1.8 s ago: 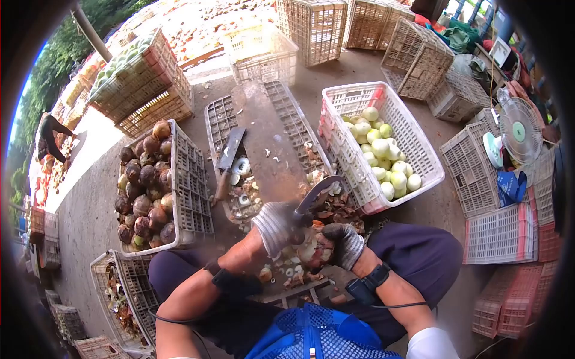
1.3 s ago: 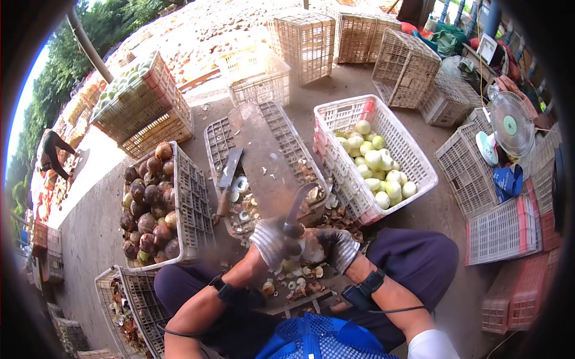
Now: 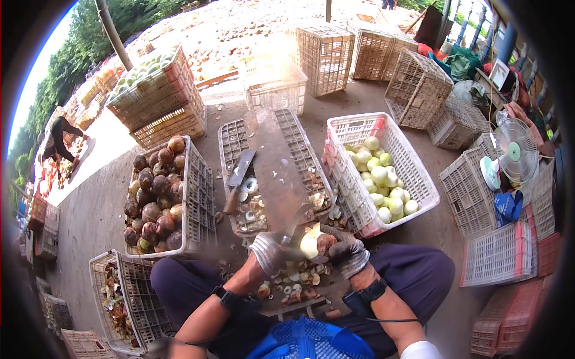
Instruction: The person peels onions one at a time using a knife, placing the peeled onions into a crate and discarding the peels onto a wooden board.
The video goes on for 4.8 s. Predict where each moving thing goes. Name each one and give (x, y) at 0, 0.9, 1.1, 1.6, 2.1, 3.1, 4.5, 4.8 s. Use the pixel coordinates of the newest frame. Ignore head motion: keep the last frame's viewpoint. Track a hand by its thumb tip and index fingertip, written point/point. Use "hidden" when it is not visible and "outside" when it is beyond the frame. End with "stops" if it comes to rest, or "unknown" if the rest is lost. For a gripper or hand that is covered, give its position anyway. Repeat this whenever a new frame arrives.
onion: (316, 243) (322, 223) (326, 228) (317, 242) (313, 251) (328, 237) (322, 234) (323, 234)
curved peeling knife: (291, 229) (303, 218) (311, 223) (306, 217) (301, 221) (274, 228) hidden hidden
left hand: (303, 256)/(299, 247) (324, 243)/(316, 232) (324, 248)/(317, 237) (306, 244)/(299, 232) (301, 244)/(294, 232) (271, 229)/(265, 224) (306, 250)/(294, 251) (302, 249)/(296, 247)
right hand: (333, 253)/(316, 227) (321, 224)/(322, 211) (316, 236)/(323, 215) (307, 258)/(309, 230) (308, 270)/(309, 240) (331, 246)/(323, 232) (334, 240)/(315, 225) (328, 243)/(319, 226)

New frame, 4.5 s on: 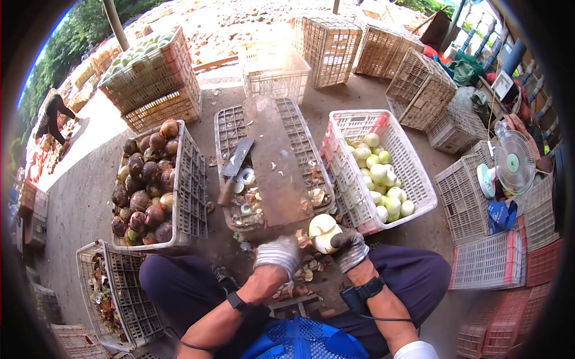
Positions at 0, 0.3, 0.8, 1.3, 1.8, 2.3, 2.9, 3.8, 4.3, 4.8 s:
onion: (325, 234) (326, 234) (319, 231) (303, 217) (293, 229) (303, 235) (304, 247) (302, 251) (297, 250) (300, 245)
curved peeling knife: hidden hidden (297, 224) (269, 204) (264, 204) (274, 206) (281, 215) (274, 215) (266, 213) (261, 206)
left hand: (307, 249)/(294, 249) (301, 247)/(295, 245) (300, 250)/(296, 249) (286, 237)/(289, 228) (261, 219)/(273, 217) (281, 225)/(284, 219) (286, 240)/(286, 225) (284, 239)/(284, 232) (280, 235)/(278, 226) (285, 236)/(274, 215)
right hand: (338, 242)/(318, 224) (331, 243)/(321, 224) (317, 242)/(314, 216) (307, 232)/(300, 199) (295, 256)/(294, 210) (298, 253)/(302, 216) (305, 268)/(300, 226) (309, 273)/(297, 231) (305, 275)/(295, 229) (304, 265)/(296, 232)

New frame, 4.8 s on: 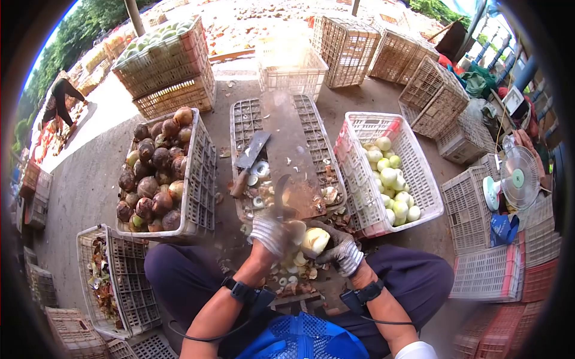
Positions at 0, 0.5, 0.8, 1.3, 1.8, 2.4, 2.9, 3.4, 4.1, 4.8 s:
onion: (314, 241) (315, 243) (322, 238) (332, 228) (336, 227) (336, 227) (339, 227) (346, 226) (351, 229) (346, 225)
curved peeling knife: (279, 199) (279, 203) (282, 204) (322, 242) (320, 238) (310, 231) (312, 239) (312, 242) (311, 239) (299, 219)
left hand: (300, 231)/(291, 210) (298, 228)/(292, 214) (293, 228)/(288, 216) (305, 251)/(303, 247) (304, 249)/(303, 244) (310, 250)/(306, 249) (304, 252)/(299, 248) (303, 252)/(304, 245) (312, 262)/(312, 256) (315, 247)/(311, 244)
right hand: (317, 262)/(310, 228) (327, 240)/(311, 231) (336, 233)/(321, 226) (344, 222)/(334, 217) (335, 230)/(335, 217) (332, 233)/(339, 215) (329, 235)/(340, 213) (335, 242)/(348, 209) (343, 243)/(350, 212) (360, 224)/(349, 213)

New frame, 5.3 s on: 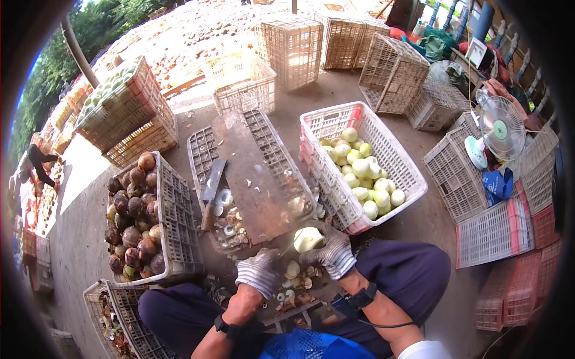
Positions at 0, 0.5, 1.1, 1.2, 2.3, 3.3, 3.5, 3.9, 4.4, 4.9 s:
onion: (309, 240) (314, 236) (308, 243) (308, 241) (299, 249) (298, 258) (300, 249) (300, 248) (308, 243) (316, 234)
curved peeling knife: (282, 253) (271, 247) (291, 252) (279, 247) (269, 237) (279, 245) (296, 256) (298, 255) (300, 248) (277, 237)
left hand: (282, 267)/(279, 257) (270, 265)/(267, 257) (276, 265)/(275, 258) (270, 266)/(267, 258) (288, 258)/(285, 247) (283, 259)/(282, 246) (283, 268)/(281, 259) (288, 265)/(280, 261) (286, 258)/(283, 258) (285, 251)/(285, 237)
right hand: (300, 258)/(306, 227) (302, 254)/(315, 224) (297, 263)/(307, 234) (297, 260)/(307, 230) (313, 234)/(297, 234) (308, 268)/(293, 242) (303, 269)/(298, 236) (295, 269)/(299, 237) (303, 261)/(311, 229) (321, 254)/(318, 219)

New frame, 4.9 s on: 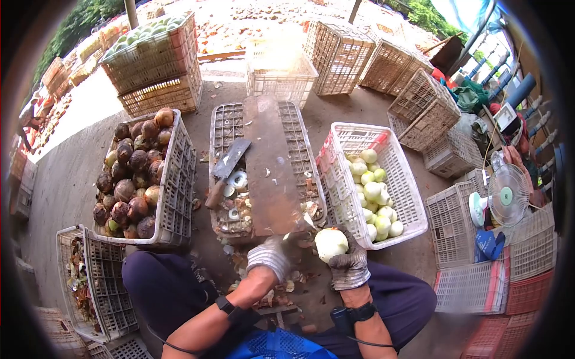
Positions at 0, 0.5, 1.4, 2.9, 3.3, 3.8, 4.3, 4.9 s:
onion: (331, 244) (312, 258) (304, 273) (305, 261) (303, 265) (324, 254) stops
curved peeling knife: (294, 237) (282, 225) (295, 244) (281, 232) (278, 228) (305, 262) (291, 254) (293, 256)
left hand: (299, 253)/(301, 239) (297, 249)/(295, 239) (295, 257)/(301, 246) (304, 257)/(296, 253) (301, 256)/(294, 252) (288, 271)/(293, 260) (282, 266)/(279, 259) (281, 267)/(283, 257)
right hand: (332, 264)/(334, 230) (308, 280)/(310, 240) (304, 292)/(299, 253) (300, 281)/(305, 240) (302, 280)/(302, 248) (327, 268)/(326, 239) (330, 271)/(327, 242) (335, 269)/(329, 240)

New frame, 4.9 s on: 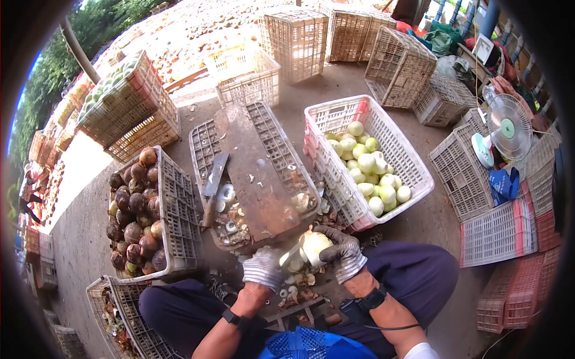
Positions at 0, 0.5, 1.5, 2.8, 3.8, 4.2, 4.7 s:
onion: (315, 248) (312, 251) (306, 262) (305, 254) stops
curved peeling knife: (291, 253) (290, 249) (276, 238) (264, 237) (282, 244) (287, 247) (274, 242)
left hand: (282, 266)/(281, 256) (288, 263)/(287, 252) (294, 252)/(294, 252) (280, 257)/(285, 255) (297, 269)/(287, 251) (298, 271)/(292, 245) (294, 264)/(288, 251)
right hand: (325, 259)/(316, 230) (307, 270)/(316, 230) (304, 286)/(302, 232) (300, 275)/(308, 236) (284, 273)/(295, 251) (284, 275)/(300, 243) (295, 276)/(298, 236)

